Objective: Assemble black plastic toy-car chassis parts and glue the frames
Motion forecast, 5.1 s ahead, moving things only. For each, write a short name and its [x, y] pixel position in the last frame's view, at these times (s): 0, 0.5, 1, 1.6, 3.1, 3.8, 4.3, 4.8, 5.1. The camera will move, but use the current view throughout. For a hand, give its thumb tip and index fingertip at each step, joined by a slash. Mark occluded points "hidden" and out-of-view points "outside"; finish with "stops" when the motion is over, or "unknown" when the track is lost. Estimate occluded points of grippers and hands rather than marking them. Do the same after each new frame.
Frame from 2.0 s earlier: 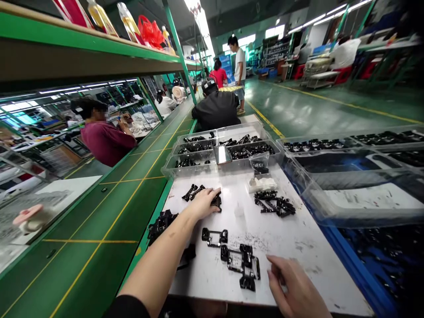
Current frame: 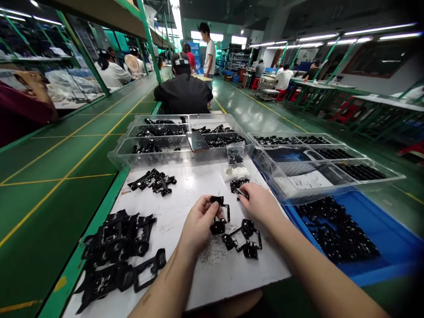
black open chassis frame: [220, 215] [223, 222] [192, 266] outside [202, 210] [202, 207] [202, 206] [206, 206] [208, 207]
black open chassis frame: [144, 272] [144, 272] [144, 279] [166, 226] [162, 225] stops
narrow black chassis side piece: [241, 192] [243, 196] hidden hidden hidden hidden [236, 201] [219, 219] [220, 218]
left hand: [220, 201]/[220, 204] [230, 221]/[229, 207] outside outside/[148, 285] [209, 224]/[203, 194] [204, 220]/[198, 198] [195, 211]/[193, 199] [204, 221]/[202, 204] [204, 222]/[202, 202]
right hand: [243, 194]/[241, 192] [242, 189]/[242, 180] [151, 292]/[146, 281] [179, 228]/[174, 232] [222, 208]/[219, 198] [217, 208]/[218, 202] [234, 203]/[233, 197] [213, 219]/[208, 217] [215, 218]/[209, 217]

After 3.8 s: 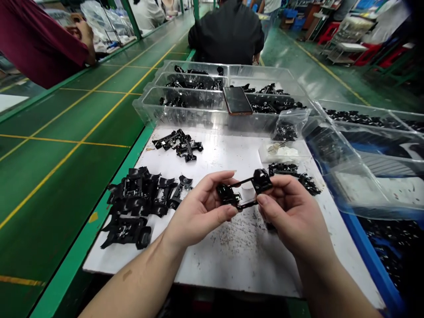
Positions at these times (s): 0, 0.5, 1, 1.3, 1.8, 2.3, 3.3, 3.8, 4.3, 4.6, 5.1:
black open chassis frame: [244, 192] [243, 191] [246, 190] [248, 193] [249, 195] [242, 197] [242, 198] [241, 202] [241, 204] stops
narrow black chassis side piece: hidden [298, 194] [260, 210] [263, 211] [292, 195] [278, 195] [267, 192] [261, 196] [256, 199] [253, 202] [252, 202]
left hand: [240, 208]/[236, 175] [228, 192]/[228, 174] [236, 205]/[238, 184] [236, 206]/[239, 182] [235, 203]/[238, 180] [232, 195]/[232, 177] [244, 205]/[234, 185] [248, 211]/[236, 188] [244, 208]/[239, 190] [240, 200]/[236, 189] [237, 202]/[238, 194]
right hand: [259, 195]/[263, 188] [290, 195]/[293, 187] [249, 206]/[245, 204] [253, 206]/[247, 205] [279, 200]/[280, 182] [274, 204]/[291, 185] [264, 199]/[277, 174] [250, 204]/[245, 203] [248, 205]/[245, 207] [250, 203]/[249, 198] [247, 202]/[249, 201]

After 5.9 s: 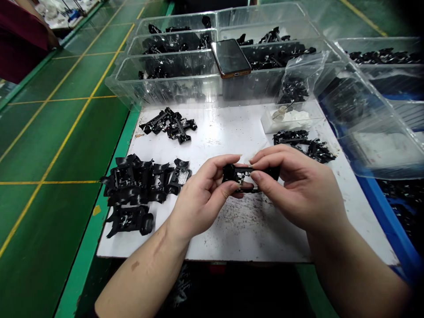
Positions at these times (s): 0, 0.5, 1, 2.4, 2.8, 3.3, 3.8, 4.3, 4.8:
black open chassis frame: [245, 178] [243, 181] [245, 181] [242, 178] [246, 181] [242, 176] [239, 175] [238, 177] [236, 176]
narrow black chassis side piece: [255, 171] [250, 175] [252, 175] [247, 170] [250, 174] [244, 169] [240, 168] stops
left hand: [239, 185]/[241, 159] [240, 182]/[241, 169] [241, 183]/[237, 168] [242, 186]/[238, 161] [244, 191]/[242, 168] [231, 175]/[231, 167] [232, 174]/[234, 165] [231, 169]/[233, 159] [227, 167]/[230, 155]
right hand: [253, 173]/[254, 171] [252, 178]/[255, 178] [249, 176]/[253, 176] [255, 179]/[254, 173] [252, 179]/[255, 175] [257, 172]/[259, 161] [254, 178]/[253, 173] [258, 170]/[257, 168] [260, 172]/[257, 172]

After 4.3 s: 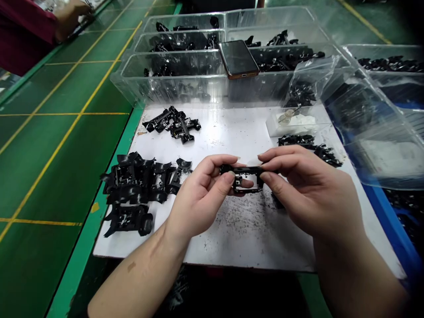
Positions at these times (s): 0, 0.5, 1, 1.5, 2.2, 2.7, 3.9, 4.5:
black open chassis frame: [244, 180] [241, 180] [241, 179] [241, 179] [246, 177] [250, 180] [252, 184] [254, 185]
narrow black chassis side piece: [245, 170] [243, 171] [243, 171] [243, 172] [248, 172] [253, 171] [254, 177] [256, 178]
left hand: [237, 172]/[239, 162] [233, 170]/[236, 158] [235, 171]/[233, 157] [239, 180]/[236, 161] [237, 177]/[236, 170] [247, 187]/[243, 159] [245, 191]/[247, 161] [246, 190]/[248, 163]
right hand: [264, 174]/[263, 172] [267, 176]/[264, 176] [265, 178]/[260, 178] [261, 178]/[261, 175] [254, 177]/[259, 160] [256, 176]/[255, 165] [258, 185]/[260, 179] [260, 188]/[266, 181]

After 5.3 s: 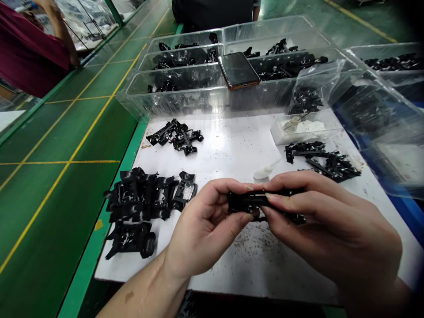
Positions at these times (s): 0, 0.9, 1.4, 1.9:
black open chassis frame: [258, 208] [255, 201] [255, 203] [262, 198]
narrow black chassis side piece: [260, 198] [257, 194] [257, 195] [263, 188]
left hand: [255, 218]/[251, 195] [245, 199]/[242, 199] [249, 197]/[239, 199] [240, 194]/[238, 166]
right hand: [266, 213]/[272, 210] [262, 208]/[266, 186] [259, 206]/[264, 186] [274, 186]/[279, 175]

